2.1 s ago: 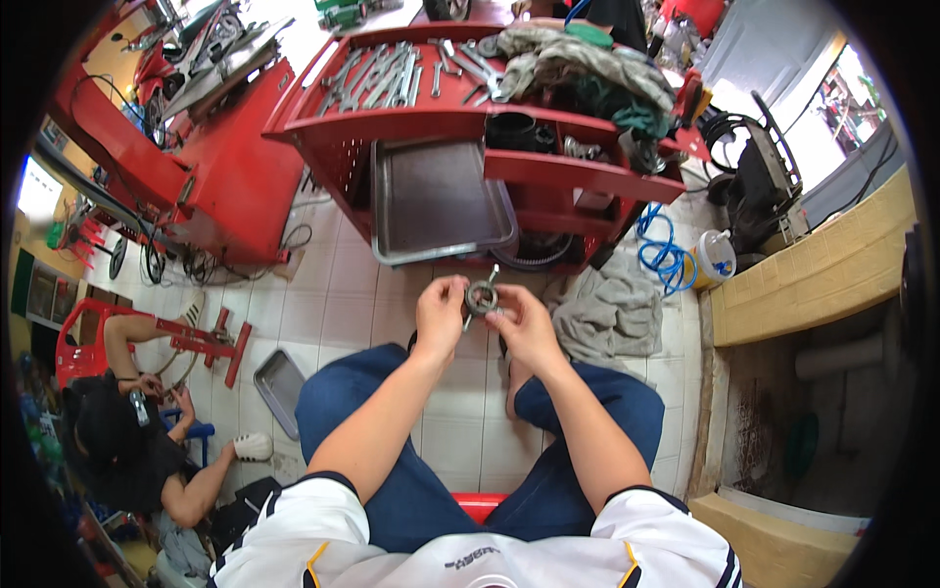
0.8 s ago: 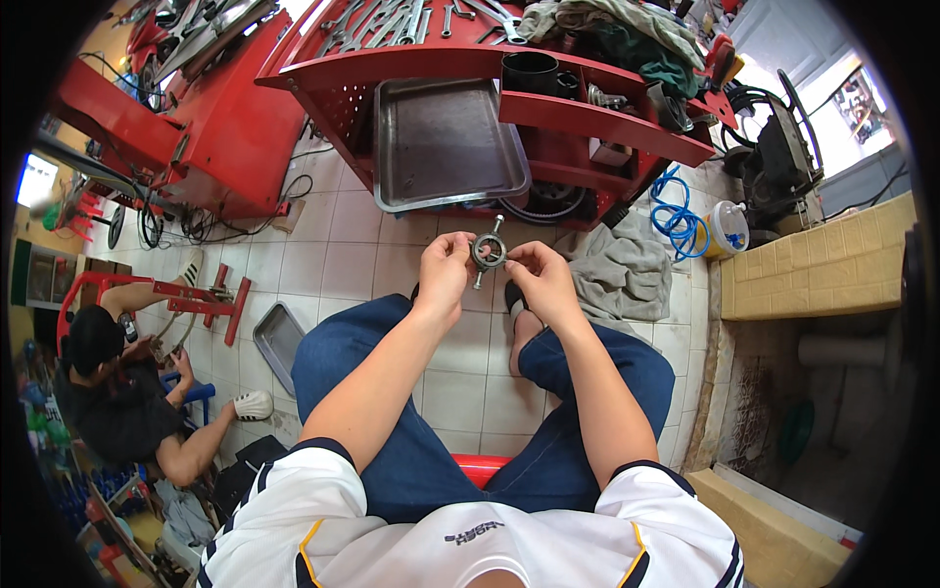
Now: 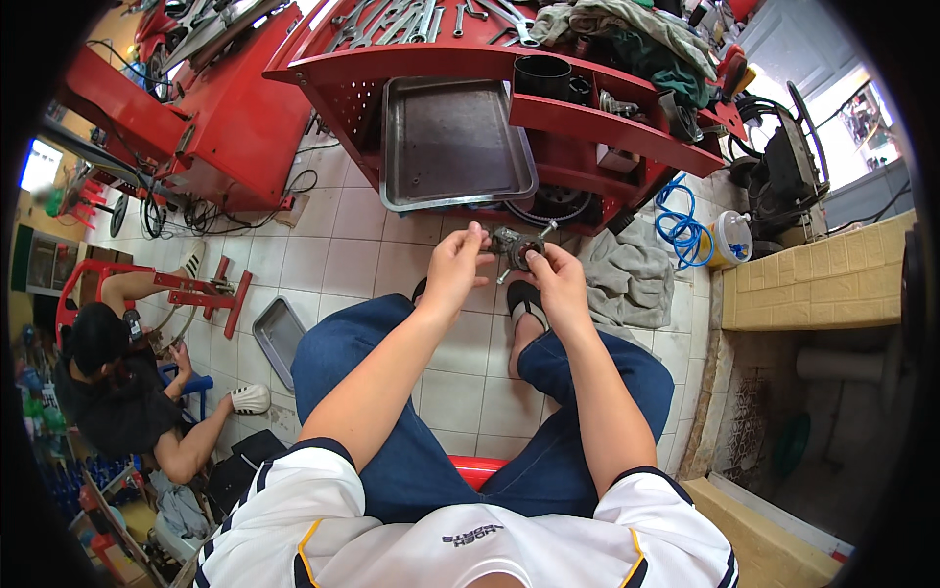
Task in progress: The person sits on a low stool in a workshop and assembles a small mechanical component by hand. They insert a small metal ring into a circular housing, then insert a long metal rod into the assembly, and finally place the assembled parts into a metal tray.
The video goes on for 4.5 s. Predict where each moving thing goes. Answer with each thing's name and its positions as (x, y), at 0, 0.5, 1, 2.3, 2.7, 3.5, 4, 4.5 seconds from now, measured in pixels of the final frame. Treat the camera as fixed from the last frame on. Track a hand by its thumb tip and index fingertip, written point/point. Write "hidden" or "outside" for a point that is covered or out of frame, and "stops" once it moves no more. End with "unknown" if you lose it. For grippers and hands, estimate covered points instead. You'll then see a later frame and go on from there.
cylindrical metal puller housing: (515, 248) (485, 271) (473, 256) (489, 280) (493, 286) (492, 280) stops
long threaded metal rod: hidden (465, 224) (446, 168) (531, 258) (530, 268) (530, 261) stops
left hand: (476, 222)/(486, 236) (454, 221)/(500, 246) (447, 202)/(480, 205) (521, 299)/(501, 262) (515, 301)/(501, 263) (512, 298)/(498, 261) stops
right hand: (526, 252)/(517, 251) (504, 296)/(501, 275) (529, 287)/(524, 267) (563, 250)/(564, 245) (558, 260)/(560, 239) (559, 247)/(560, 239) (556, 246)/(558, 230) (562, 249)/(558, 239)

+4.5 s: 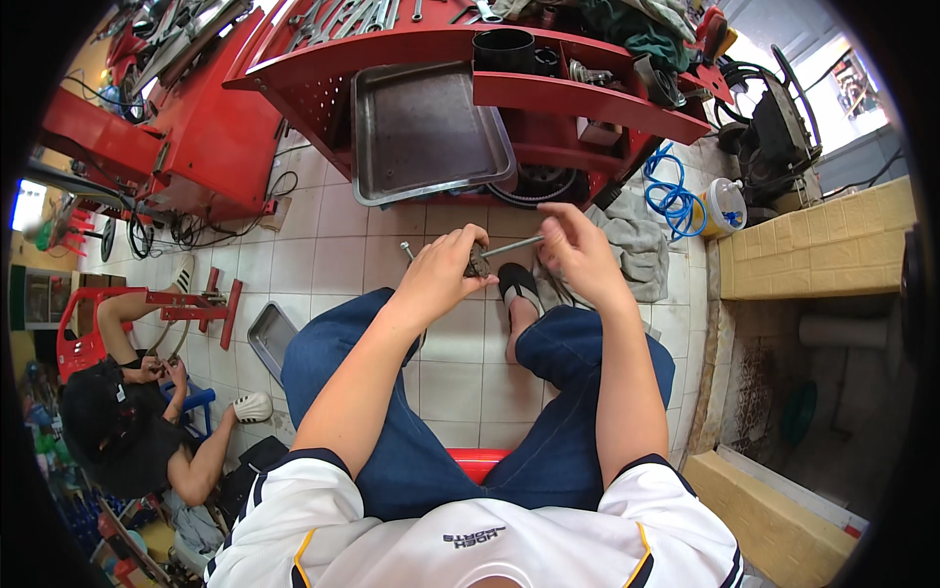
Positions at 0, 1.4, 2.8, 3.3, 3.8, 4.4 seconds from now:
long threaded metal rod: (514, 245) (512, 242) (520, 224) stops
left hand: (494, 279)/(482, 243) (490, 276)/(480, 241) (502, 268)/(483, 235) (507, 270)/(486, 234) (509, 271)/(486, 236) (514, 275)/(496, 254)
right hand: (543, 232)/(539, 221) (529, 241)/(529, 215) (499, 233)/(529, 206) (502, 232)/(527, 200) (501, 234)/(526, 202) (506, 233)/(535, 205)

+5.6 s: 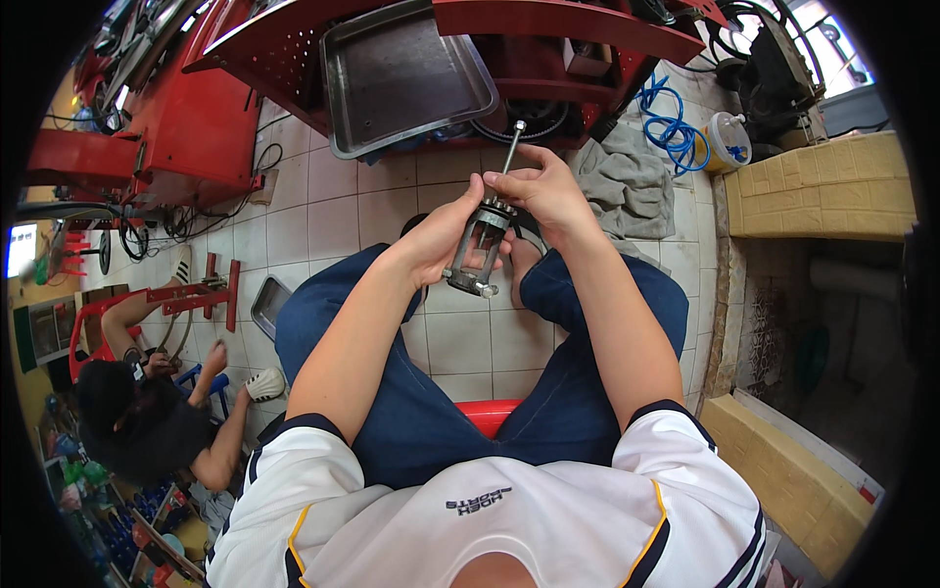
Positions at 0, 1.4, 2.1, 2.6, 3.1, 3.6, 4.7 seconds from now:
right hand: (494, 173)/(517, 152) (497, 165)/(524, 142) (500, 165)/(528, 137) (501, 176)/(539, 138) (496, 170)/(535, 133) (504, 168)/(542, 129) (504, 175)/(511, 142)

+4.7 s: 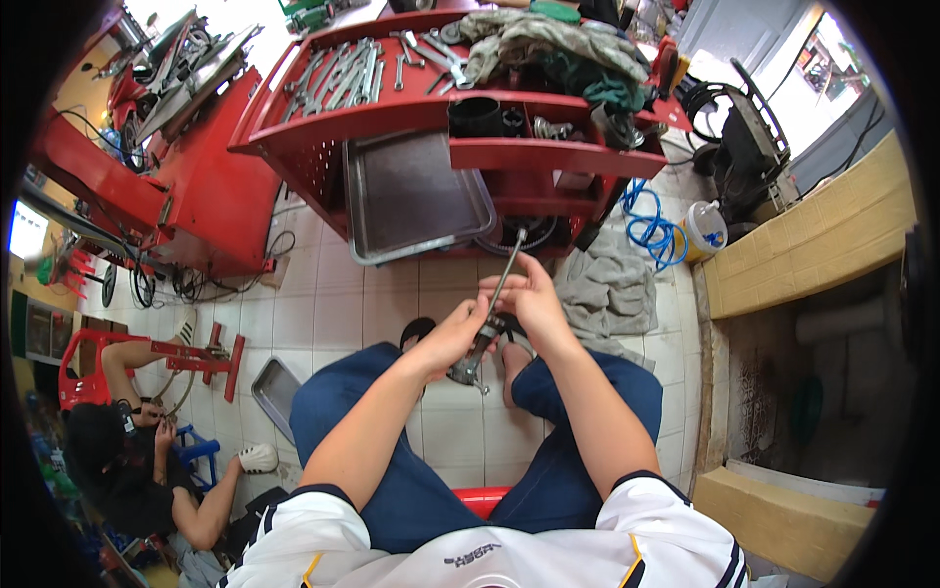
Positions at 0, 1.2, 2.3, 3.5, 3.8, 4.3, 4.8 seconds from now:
cylindrical metal puller housing: (477, 348) (477, 347) (473, 320) (475, 323) (472, 322) (478, 318) (478, 352)

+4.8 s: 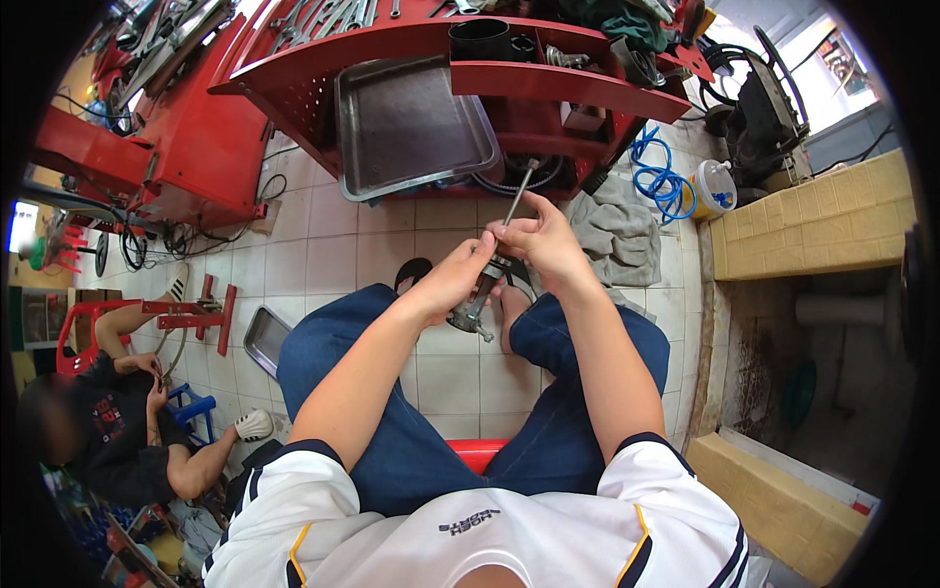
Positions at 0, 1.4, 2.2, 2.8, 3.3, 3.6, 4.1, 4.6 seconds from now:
cylindrical metal puller housing: (479, 294) (479, 294) (478, 294) (477, 294) (475, 294) (477, 295) (485, 247) (478, 250)
long threaded metal rod: (517, 198) (519, 197) (517, 199) (515, 199) (511, 200) (517, 201) (537, 186) (516, 184)
left hand: (490, 229)/(506, 256) (492, 229)/(500, 259) (489, 229)/(498, 254) (488, 227)/(499, 253) (488, 227)/(503, 252) (488, 229)/(503, 253) (510, 259)/(488, 219) (499, 243)/(481, 229)
right hand: (499, 226)/(518, 197) (499, 218)/(500, 217) (503, 215)/(500, 208) (502, 211)/(499, 201) (504, 211)/(500, 192) (501, 221)/(500, 197) (492, 218)/(507, 188) (502, 209)/(510, 190)

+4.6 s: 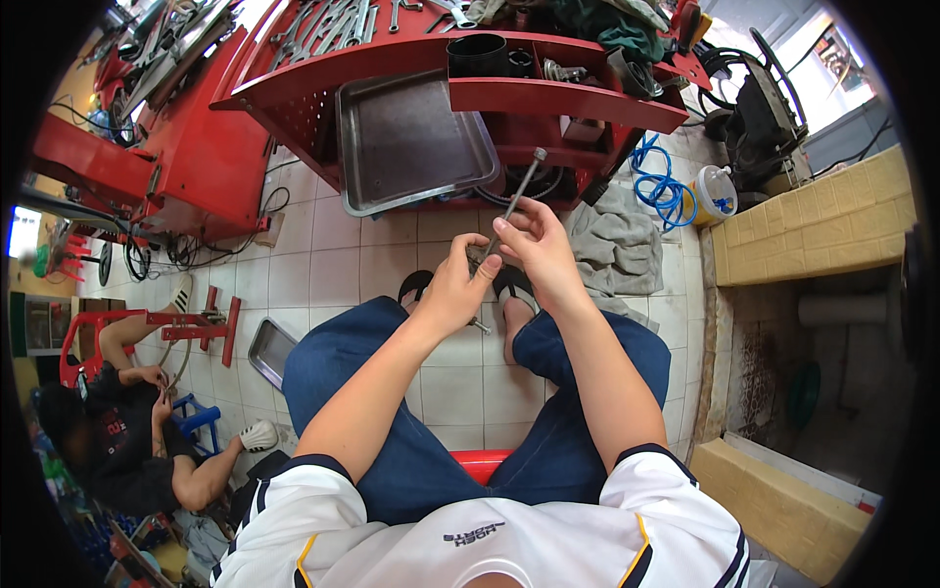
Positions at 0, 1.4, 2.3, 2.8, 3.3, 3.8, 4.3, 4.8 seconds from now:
cylindrical metal puller housing: (479, 265) (483, 271) (483, 277) (481, 306) (482, 273) stops
left hand: (499, 258)/(481, 243) (505, 266)/(484, 248) (503, 263)/(495, 252) (500, 258)/(507, 261) (511, 278)/(486, 248) stops
right hand: (502, 224)/(510, 204) (504, 225)/(504, 221) (510, 230)/(517, 193) (506, 219)/(508, 194) (505, 221)/(513, 204) (501, 221)/(519, 201) (504, 223)/(533, 198) (505, 220)/(533, 195)

